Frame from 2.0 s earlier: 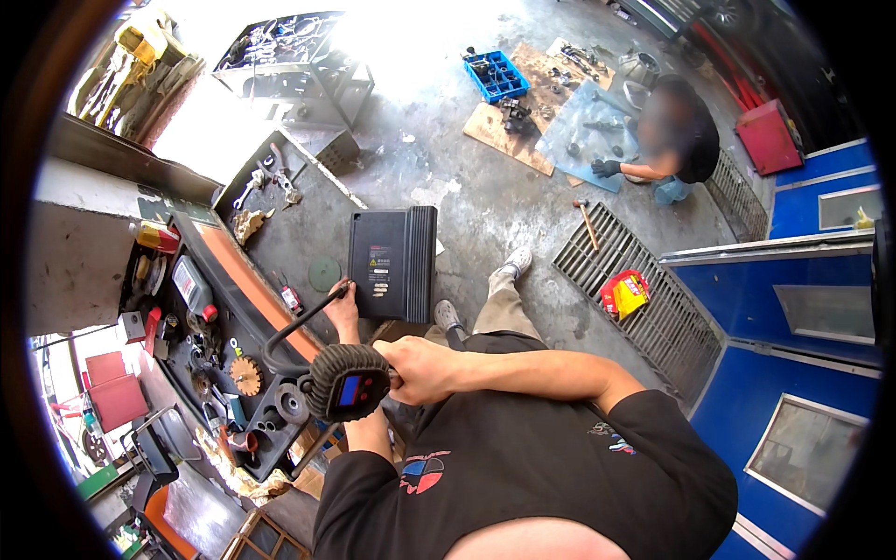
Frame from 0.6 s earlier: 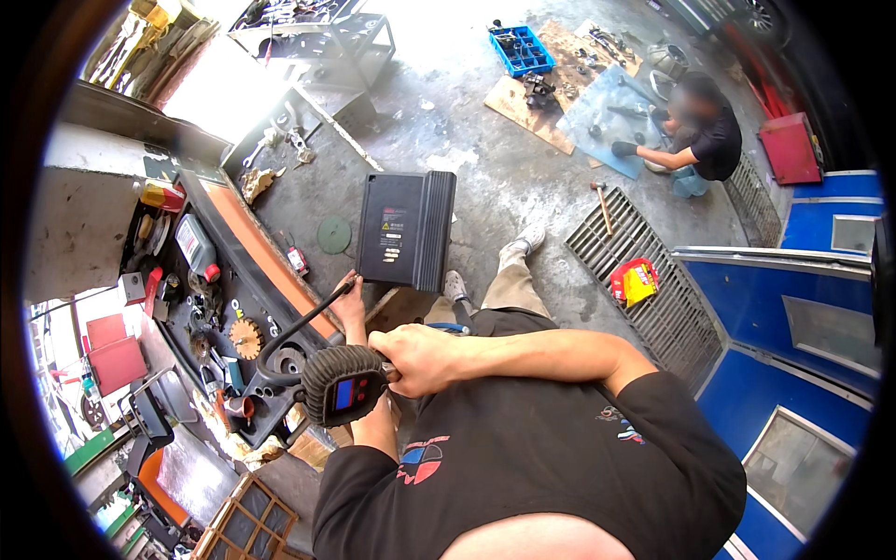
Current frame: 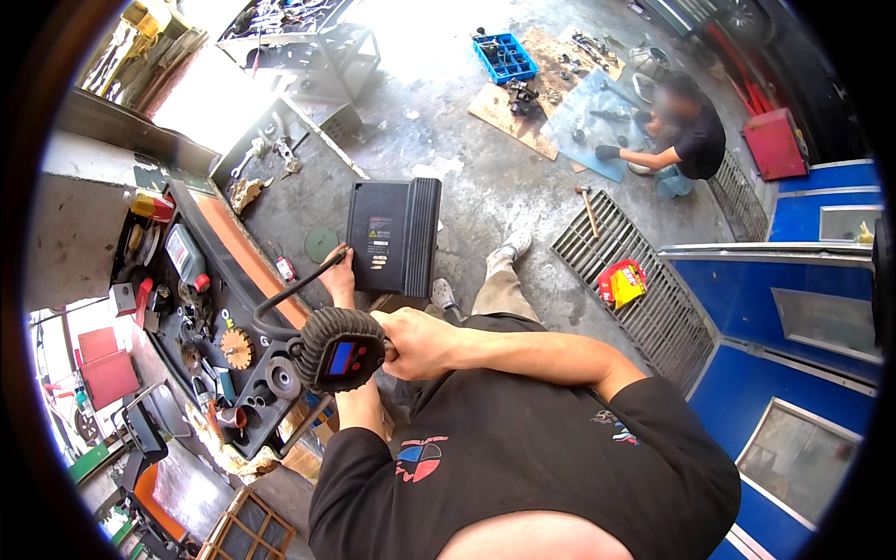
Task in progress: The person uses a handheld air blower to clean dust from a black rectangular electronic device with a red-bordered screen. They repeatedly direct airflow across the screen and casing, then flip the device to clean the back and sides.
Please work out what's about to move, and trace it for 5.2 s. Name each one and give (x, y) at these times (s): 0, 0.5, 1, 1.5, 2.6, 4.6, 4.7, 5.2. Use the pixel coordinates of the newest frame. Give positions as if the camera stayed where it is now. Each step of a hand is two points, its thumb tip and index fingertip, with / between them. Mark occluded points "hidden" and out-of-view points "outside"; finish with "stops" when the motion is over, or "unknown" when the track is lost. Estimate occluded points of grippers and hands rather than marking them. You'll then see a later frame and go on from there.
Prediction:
air blower gun with digital gauge and black hose: (343, 349) (351, 403) (349, 419) (349, 417) (347, 401) (347, 328) (342, 353) (350, 377)
left hand: (351, 249)/(345, 243) (350, 284)/(342, 278) (352, 286)/(344, 276) (353, 288)/(345, 278) (353, 279)/(346, 269) (357, 216)/(352, 208) (351, 246)/(345, 237) (387, 265)/(383, 259)
right hand: (384, 359)/(383, 341) (391, 386)/(379, 367) (389, 398)/(383, 376) (390, 397)/(382, 373) (387, 382)/(381, 361) (384, 328)/(388, 309) (383, 345)/(384, 326) (393, 370)/(382, 346)

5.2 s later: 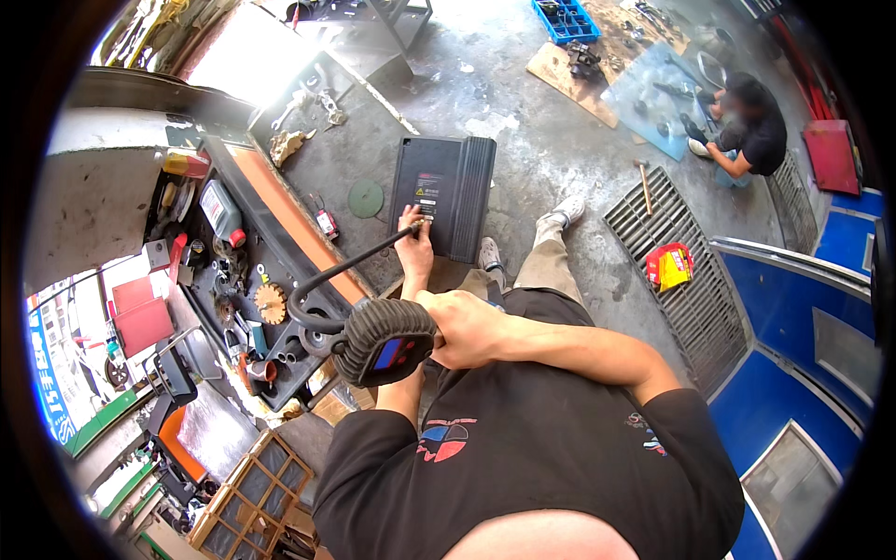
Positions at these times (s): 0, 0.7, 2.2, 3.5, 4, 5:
air blower gun with digital gauge and black hose: (385, 340) (406, 315) (399, 358) (392, 353) (392, 352) (384, 285)
left hand: (433, 224)/(430, 217) (439, 198)/(432, 184) (400, 243)/(396, 236) (400, 232)/(391, 223) (400, 230)/(391, 220) (406, 165)/(399, 157)
right hand: (430, 342)/(422, 315) (434, 326)/(433, 303) (431, 352)/(426, 326) (436, 342)/(421, 323) (437, 341)/(422, 321) (418, 297)/(419, 279)

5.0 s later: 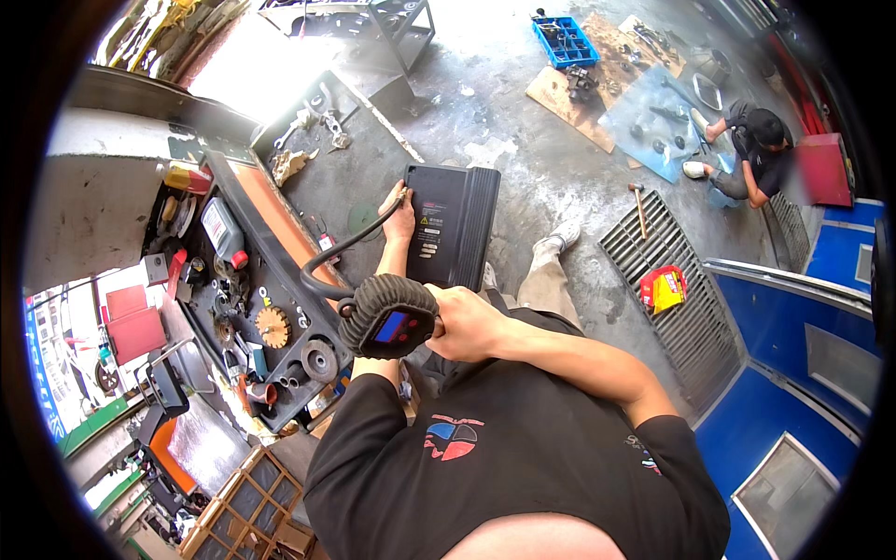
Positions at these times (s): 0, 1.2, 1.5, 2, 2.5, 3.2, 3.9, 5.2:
black diagnostic tablet with red-bordered screen: (448, 227) (448, 227) (448, 227) (448, 227) (448, 227) (453, 213) (453, 247) (516, 301)
air blower gun with digital gauge and black hose: (391, 315) (410, 329) (414, 325) (506, 174) (249, 311) (239, 314) stops
left hand: (409, 192)/(402, 183) (452, 232)/(449, 219) (449, 239)/(443, 225) (453, 294)/(457, 288) (289, 389)/(298, 390) (319, 333)/(290, 336) (400, 203)/(420, 186) (439, 317)/(446, 251)
right hand: (427, 329)/(427, 311) (439, 348)/(427, 322) (442, 346)/(429, 319) (460, 288)/(416, 253) (384, 233)/(390, 201) (465, 199)/(477, 183) (437, 325)/(449, 254) (529, 211)/(529, 202)

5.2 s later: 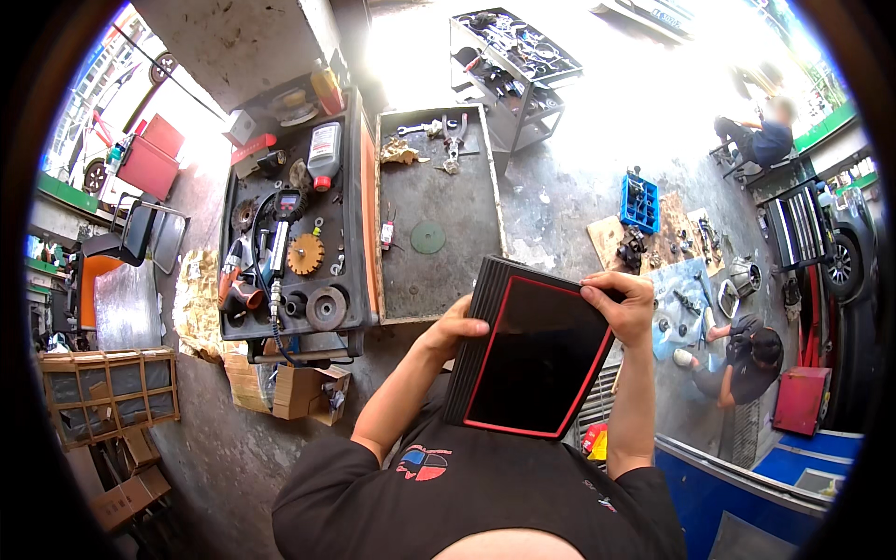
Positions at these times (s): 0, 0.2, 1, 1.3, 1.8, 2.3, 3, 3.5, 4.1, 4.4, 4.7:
black diagnostic tablet with red-bordered screen: (533, 350) (522, 356) (484, 450) (476, 493) (419, 529) outside outside (388, 550) (421, 543) (437, 504) (446, 486)
left hand: (483, 324)/(505, 286) (506, 259)/(508, 217) (417, 399)/(410, 395) (386, 484)/(385, 477) (328, 538)/(333, 528) outside outside/(313, 559) (324, 548)/(334, 529) (385, 508)/(414, 494) (432, 467)/(459, 456) (433, 455)/(456, 446)
right hand: (584, 289)/(587, 282) (572, 292)/(579, 285) (446, 391)/(464, 363) (412, 462)/(418, 439) (341, 522)/(338, 509) outside/(308, 559) outside/(303, 550) (328, 552)/(326, 532) (382, 528)/(395, 508) (423, 555)/(389, 530) (476, 545)/(436, 518)

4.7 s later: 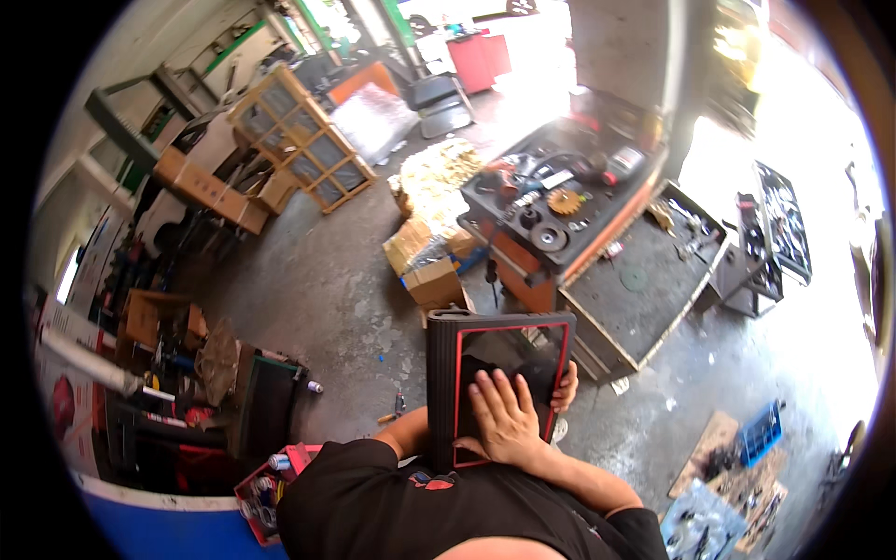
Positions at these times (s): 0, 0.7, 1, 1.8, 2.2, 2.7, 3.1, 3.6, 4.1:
black diagnostic tablet with red-bordered screen: (497, 386) (448, 321) (394, 310) (396, 294) (438, 259) (600, 332) (626, 353) (639, 343) (639, 343)
air blower gun with digital gauge and black hose: (571, 172) (571, 172) (571, 172) (534, 179) (602, 406) (612, 470) (602, 463) (587, 392) (560, 360)
left hand: (526, 352)/(539, 369) (474, 272)/(482, 289) (412, 268)/(429, 277) (418, 251)/(424, 261) (485, 230)/(486, 241) (630, 278)/(621, 301) (644, 302)/(620, 316) (626, 381)/(650, 386) (636, 360)/(633, 360)
right hand: (449, 445)/(470, 387) (493, 258)/(504, 229) (578, 184)/(581, 200) (520, 227)/(526, 198) (562, 409)/(592, 388) (572, 454)/(598, 449) (566, 444)/(594, 444) (572, 377)/(587, 374) (563, 342)/(575, 336)

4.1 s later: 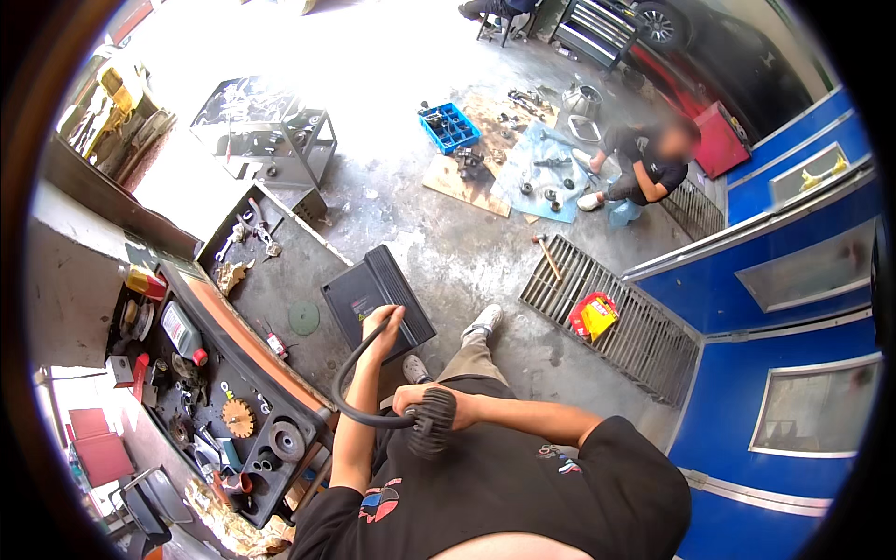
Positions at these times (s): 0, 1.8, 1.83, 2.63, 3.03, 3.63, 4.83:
air blower gun with digital gauge and black hose: (431, 421) (425, 428) (426, 427) (420, 430) (412, 430) (414, 427) (429, 422)
left hand: (399, 311)/(397, 311) (375, 368)/(368, 361) (374, 368)/(368, 361) (369, 363)/(366, 360) (365, 359)/(362, 356) stops

